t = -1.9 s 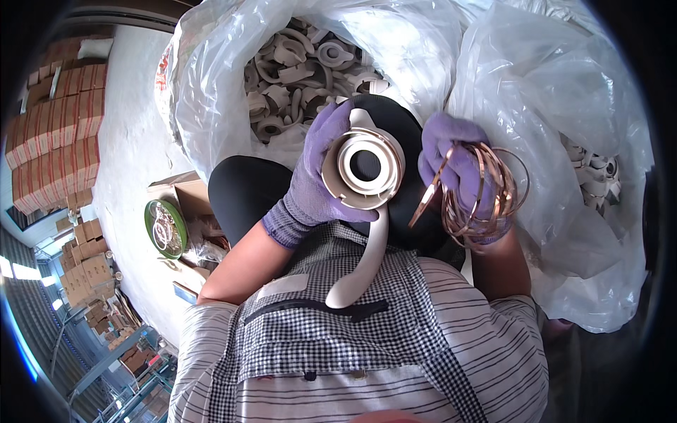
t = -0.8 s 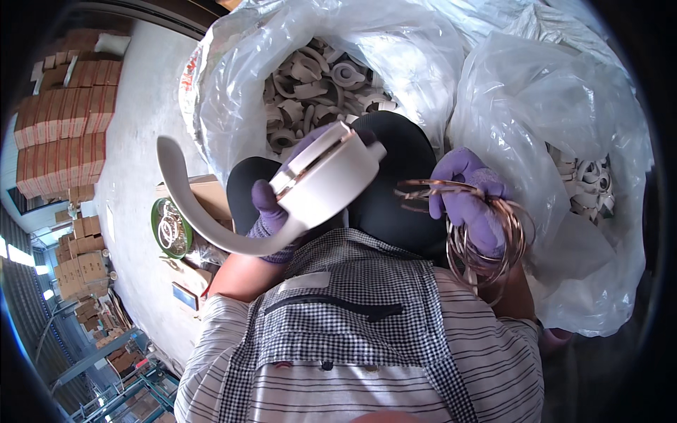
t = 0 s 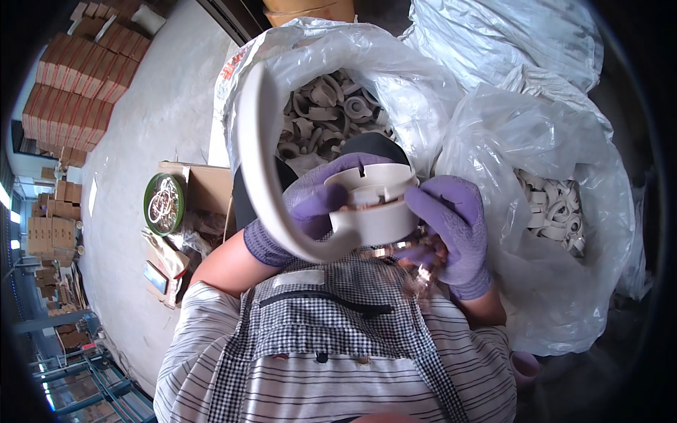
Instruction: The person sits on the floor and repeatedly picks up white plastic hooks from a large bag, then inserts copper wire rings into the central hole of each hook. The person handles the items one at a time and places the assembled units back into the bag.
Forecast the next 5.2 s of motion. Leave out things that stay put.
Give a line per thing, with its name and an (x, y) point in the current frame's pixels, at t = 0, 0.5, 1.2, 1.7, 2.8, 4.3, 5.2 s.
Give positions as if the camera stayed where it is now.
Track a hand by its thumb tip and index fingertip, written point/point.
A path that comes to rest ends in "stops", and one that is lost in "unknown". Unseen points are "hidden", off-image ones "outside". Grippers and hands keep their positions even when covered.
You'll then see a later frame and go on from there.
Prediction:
white plastic hook with round collar: (367, 208) (386, 208) (472, 192) (583, 211) hidden hidden hidden
bunch of copper rings: (413, 259) (413, 264) (476, 264) (564, 254) (442, 164) (452, 196) (469, 209)
thin copper ring: (370, 201) (403, 207) (475, 187) hidden hidden hidden hidden
left hand: (341, 188)/(397, 167) (383, 204)/(392, 187) (439, 235)/(441, 182) (399, 226)/(407, 164) (323, 81)/(310, 76) (373, 139)/(380, 147) (364, 142)/(376, 147)
right hand: (395, 247)/(404, 198) (398, 233)/(427, 199) (462, 181)/(437, 154) (582, 213)/(566, 180) (441, 159)/(409, 144) (449, 150)/(438, 130) (434, 177)/(426, 172)

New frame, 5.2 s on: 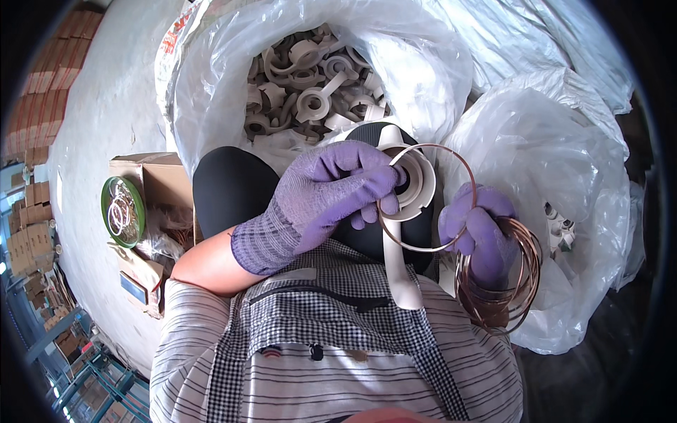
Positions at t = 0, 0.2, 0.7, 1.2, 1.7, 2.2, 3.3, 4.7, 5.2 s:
white plastic hook with round collar: (407, 190) (407, 190) (407, 190) (403, 191) (398, 178) (397, 175) (396, 173) (401, 184) (403, 187)
bunch of copper rings: (499, 275) (496, 268) (456, 253) (447, 239) (438, 236) (440, 230) (461, 224) (454, 235) (436, 239)
thin copper ring: (426, 198) (415, 201) (400, 189) (397, 189) (396, 183) (398, 181) (401, 188) stops
left hand: (380, 172)/(394, 173) (389, 180)/(398, 174) (387, 156)/(390, 137) (379, 166)/(391, 141) (382, 159)/(399, 145) (375, 161)/(397, 143) (387, 162)/(399, 145) (382, 228)/(398, 138) (391, 232)/(404, 137)
right hand: (464, 219)/(456, 213) (460, 212)/(451, 199) (480, 202)/(442, 203) (419, 206)/(431, 171) (423, 210)/(435, 168) (431, 201)/(435, 165) (423, 211)/(431, 157) (419, 222)/(426, 155) (400, 218)/(422, 148)

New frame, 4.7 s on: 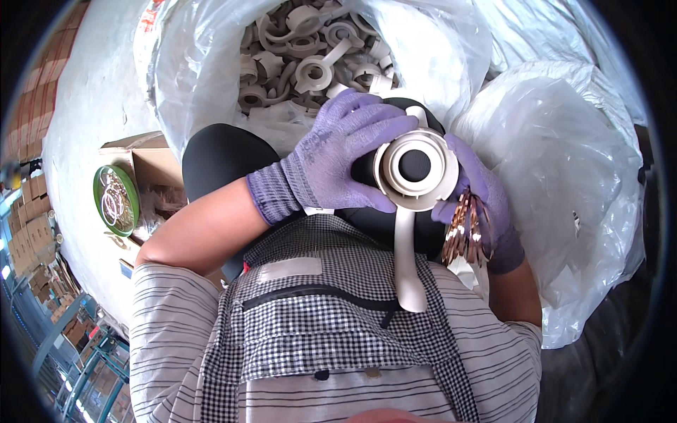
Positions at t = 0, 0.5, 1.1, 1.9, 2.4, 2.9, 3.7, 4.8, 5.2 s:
white plastic hook with round collar: (415, 172) (419, 173) (421, 179) (586, 265) hidden hidden hidden hidden hidden
white plastic hook with round collar: (315, 73) (315, 73) (315, 73) (319, 71) (321, 70) (341, 89) (409, 164) (416, 183) (416, 183)
bunch of copper rings: (468, 228) (447, 229) (475, 237) (564, 309) (573, 339) (508, 236) (496, 230) (513, 279) (532, 278)
thin copper ring: (415, 170) (418, 171) (419, 177) (586, 280) hidden hidden hidden hidden hidden
left hand: (391, 218)/(413, 118) (400, 223)/(421, 117) (404, 225)/(423, 129) (371, 217)/(379, 141) (321, 81)/(306, 58) (340, 41)/(332, 25) (390, 227)/(392, 167) (391, 168)/(392, 171) (374, 166)/(381, 170)
right hand: (430, 211)/(442, 136) (409, 203)/(437, 128) (433, 194)/(443, 130) (573, 266)/(591, 266) (602, 292)/(615, 258) (490, 178)/(467, 151) (472, 169)/(444, 141) (552, 222)/(547, 180) (554, 204)/(548, 195)

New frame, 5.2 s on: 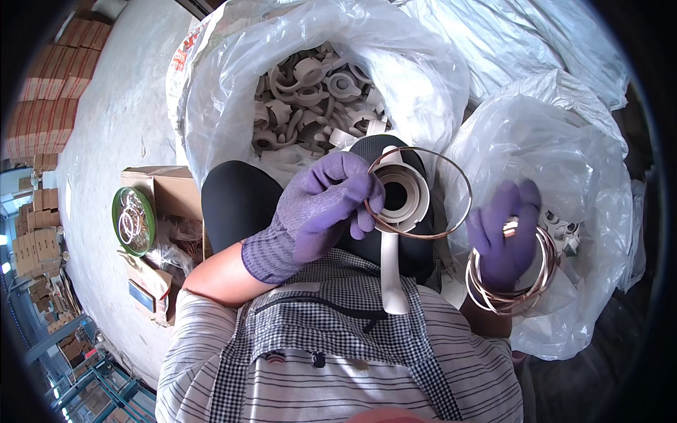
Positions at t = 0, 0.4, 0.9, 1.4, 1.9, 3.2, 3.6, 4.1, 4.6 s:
bunch of copper rings: (512, 269) (490, 273) (475, 260) (445, 254) (434, 249) (443, 246) (436, 250) (425, 251) (424, 253)
thin copper ring: (419, 192) (418, 203) (403, 203) (397, 198) (393, 199) (399, 203) (397, 208) stops
left hand: (356, 180)/(364, 185) (353, 184)/(361, 191) (371, 192)/(377, 168) (367, 175)/(380, 166) (366, 177)/(382, 162) (375, 224)/(393, 165) (381, 229)/(391, 166) (378, 222)/(391, 162) (383, 239)/(390, 163)
right hand: (522, 200)/(511, 189) (471, 216)/(460, 204) (446, 199)/(443, 195) (429, 202)/(436, 178) (416, 219)/(430, 174) (429, 209)/(432, 182) (430, 221)/(434, 185) (417, 236)/(431, 185) (416, 240)/(422, 188)

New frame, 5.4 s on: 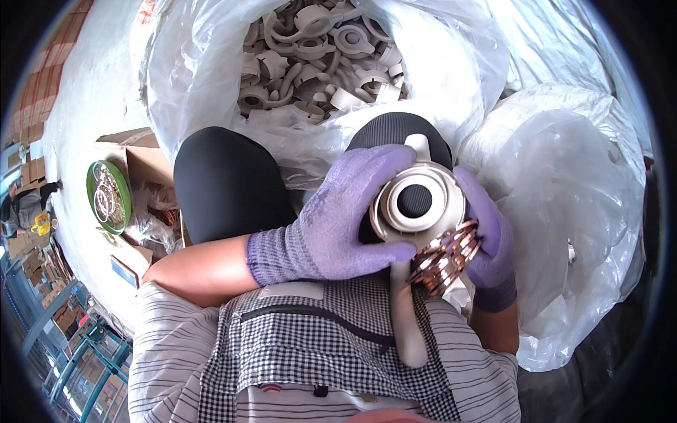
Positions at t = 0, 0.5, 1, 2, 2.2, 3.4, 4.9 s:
white plastic hook with round collar: (417, 207) (419, 207) (416, 207) (418, 207) (421, 208) (410, 247) (411, 301)
bunch of copper rings: (444, 259) (442, 263) (438, 262) (450, 257) (450, 260) (446, 313) (422, 342)
thin copper ring: (418, 206) (420, 208) (416, 207) (418, 205) (421, 206) (422, 246) (423, 292)
left hand: (407, 254)/(410, 154) (406, 251)/(417, 156) (397, 253)/(417, 155) (405, 246)/(424, 152) (410, 247)/(430, 154) (396, 289)/(422, 183) (393, 313)/(381, 282)
right hand: (447, 236)/(456, 173) (428, 244)/(461, 176) (430, 246)/(453, 178) (417, 258)/(444, 165) (416, 254)/(445, 166) (422, 276)/(484, 214) (425, 312)/(463, 304)

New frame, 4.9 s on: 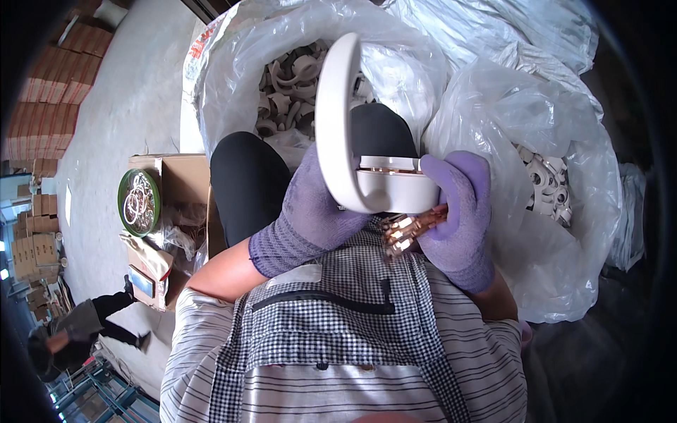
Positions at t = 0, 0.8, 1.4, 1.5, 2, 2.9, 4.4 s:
white plastic hook with round collar: (386, 182) (443, 141) (471, 153) (529, 161) hidden hidden hidden
bunch of copper rings: (413, 229) (478, 191) (483, 229) (521, 242) (583, 244) (432, 150) (452, 168)
thin copper ring: (391, 171) (425, 134) (463, 148) (520, 153) hidden hidden hidden
left hand: (379, 204)/(357, 156) (422, 152)/(405, 81) (413, 205)/(429, 145) (386, 199)/(392, 139) (336, 185)/(334, 146) (322, 86)/(306, 76) (396, 189)/(378, 116)
right hand: (408, 211)/(419, 164) (440, 165)/(426, 131) (481, 176)/(453, 153) (523, 186)/(511, 155) (602, 205)/(608, 190) (421, 133)/(402, 140) (421, 131)/(413, 112)

